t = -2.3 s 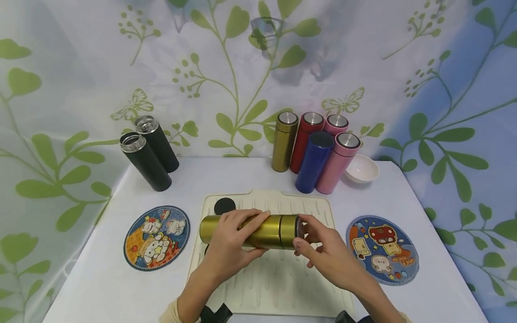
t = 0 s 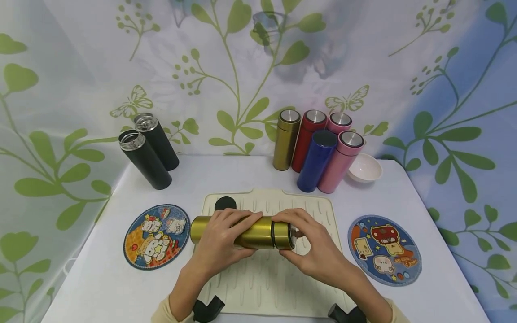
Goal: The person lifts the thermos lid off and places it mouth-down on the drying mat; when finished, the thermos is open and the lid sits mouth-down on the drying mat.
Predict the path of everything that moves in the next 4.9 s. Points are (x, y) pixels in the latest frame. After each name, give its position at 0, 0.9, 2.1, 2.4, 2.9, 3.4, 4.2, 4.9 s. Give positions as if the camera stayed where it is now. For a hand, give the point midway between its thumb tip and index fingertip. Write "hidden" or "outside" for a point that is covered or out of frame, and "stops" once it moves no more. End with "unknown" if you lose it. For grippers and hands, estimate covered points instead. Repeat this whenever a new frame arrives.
gold thermos body: (233, 231) (235, 237) (185, 205) (181, 207) (178, 209) (179, 208) (172, 198) (182, 175)
gold thermos lid with steel top: (284, 235) (283, 236) (264, 220) (258, 217) (254, 209) stops
left hand: (263, 234) (266, 239) (194, 208) (189, 212) (184, 215) (186, 214) (181, 202) (183, 173)
right hand: (279, 237) (291, 242) (263, 220) (258, 216) (256, 208) (257, 205) (299, 226) (318, 261)

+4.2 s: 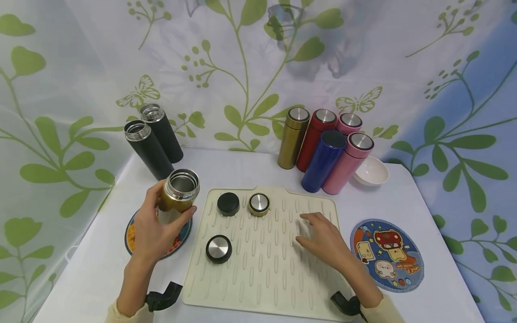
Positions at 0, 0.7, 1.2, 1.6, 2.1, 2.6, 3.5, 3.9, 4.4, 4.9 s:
gold thermos body: (178, 193) (187, 169) (185, 151) (185, 144) (184, 140) stops
left hand: (186, 197) (189, 167) (185, 148) (185, 139) (183, 134) (179, 130) (178, 138) (201, 157) (247, 149) (270, 144)
right hand: (303, 227) (319, 263) stops

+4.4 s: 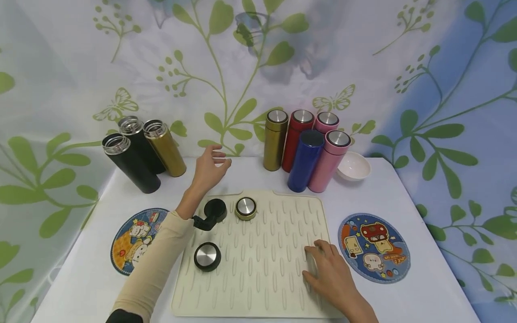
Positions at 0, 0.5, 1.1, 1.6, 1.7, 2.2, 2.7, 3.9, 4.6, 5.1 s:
gold thermos body: (275, 146) (275, 146) (275, 146) (274, 147) (274, 149) (268, 153) (259, 155) (216, 204) (214, 234) (208, 229)
gold thermos lid with steel top: (277, 118) (277, 118) (277, 118) (278, 121) (277, 123) (267, 132) (261, 126) (256, 198) (262, 236) (257, 233)
left hand: (229, 154) (252, 147) (269, 140) (277, 134) (278, 136) (271, 142) (265, 141) (244, 204) (250, 236) (245, 233)
right hand: (308, 262) (308, 262) (307, 262) (308, 263) (308, 262) (307, 263) (307, 263) (289, 235) (259, 231) (256, 229)

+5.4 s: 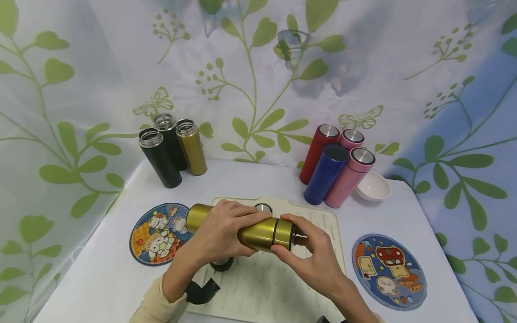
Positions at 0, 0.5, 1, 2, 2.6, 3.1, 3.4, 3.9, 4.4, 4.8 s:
gold thermos body: (232, 226) (228, 236) (225, 232) (223, 236) (225, 245) (237, 260) (228, 243) (188, 201) (180, 183) (186, 173)
gold thermos lid with steel top: (284, 235) (280, 241) (280, 238) (272, 236) (265, 247) (276, 264) (301, 253) (272, 255) (263, 256) (257, 259)
left hand: (268, 234) (265, 243) (265, 236) (259, 237) (251, 249) (260, 265) (239, 247) (197, 204) (187, 185) (191, 173)
right hand: (279, 233) (273, 248) (272, 235) (268, 246) (260, 260) (277, 287) (307, 271) (274, 254) (262, 255) (257, 258)

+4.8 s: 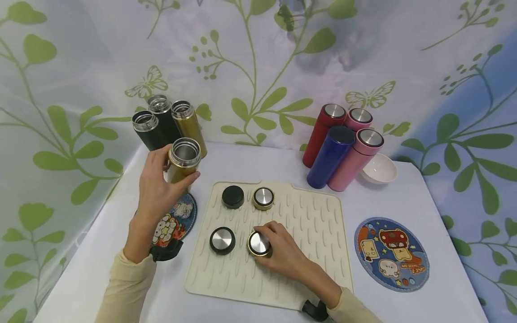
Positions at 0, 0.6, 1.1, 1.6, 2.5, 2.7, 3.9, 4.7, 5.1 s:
gold thermos body: (183, 161) (182, 154) (184, 150) stops
blue thermos body: (329, 161) (329, 161) (329, 161) (329, 161) (329, 161) (329, 161) (329, 161) (327, 165) (319, 167)
blue thermos lid with dark top: (341, 137) (341, 137) (341, 137) (341, 137) (341, 137) (341, 137) (341, 137) (336, 144) (317, 146)
left hand: (188, 161) (184, 149) (182, 143) (182, 137) (209, 146) (241, 148) (325, 154) (333, 158) (324, 161)
right hand: (258, 244) (257, 242) (287, 244) (316, 256) (319, 258) stops

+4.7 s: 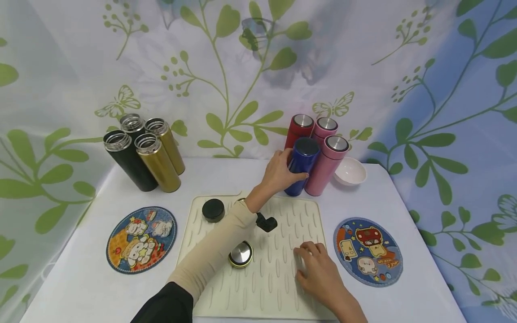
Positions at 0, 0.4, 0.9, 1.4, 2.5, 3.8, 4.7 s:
blue thermos body: (301, 170) (293, 173) (276, 189) (254, 190) (225, 228) (225, 231) (219, 235)
blue thermos lid with dark top: (306, 150) (289, 153) (282, 157) (278, 176) (271, 230) (278, 243) (266, 238)
left hand: (305, 164) (296, 167) (285, 174) (269, 190) (261, 231) (261, 241) (254, 238)
right hand: (300, 262) (300, 261) (301, 261) (299, 262) (277, 223) (272, 238) (263, 238)

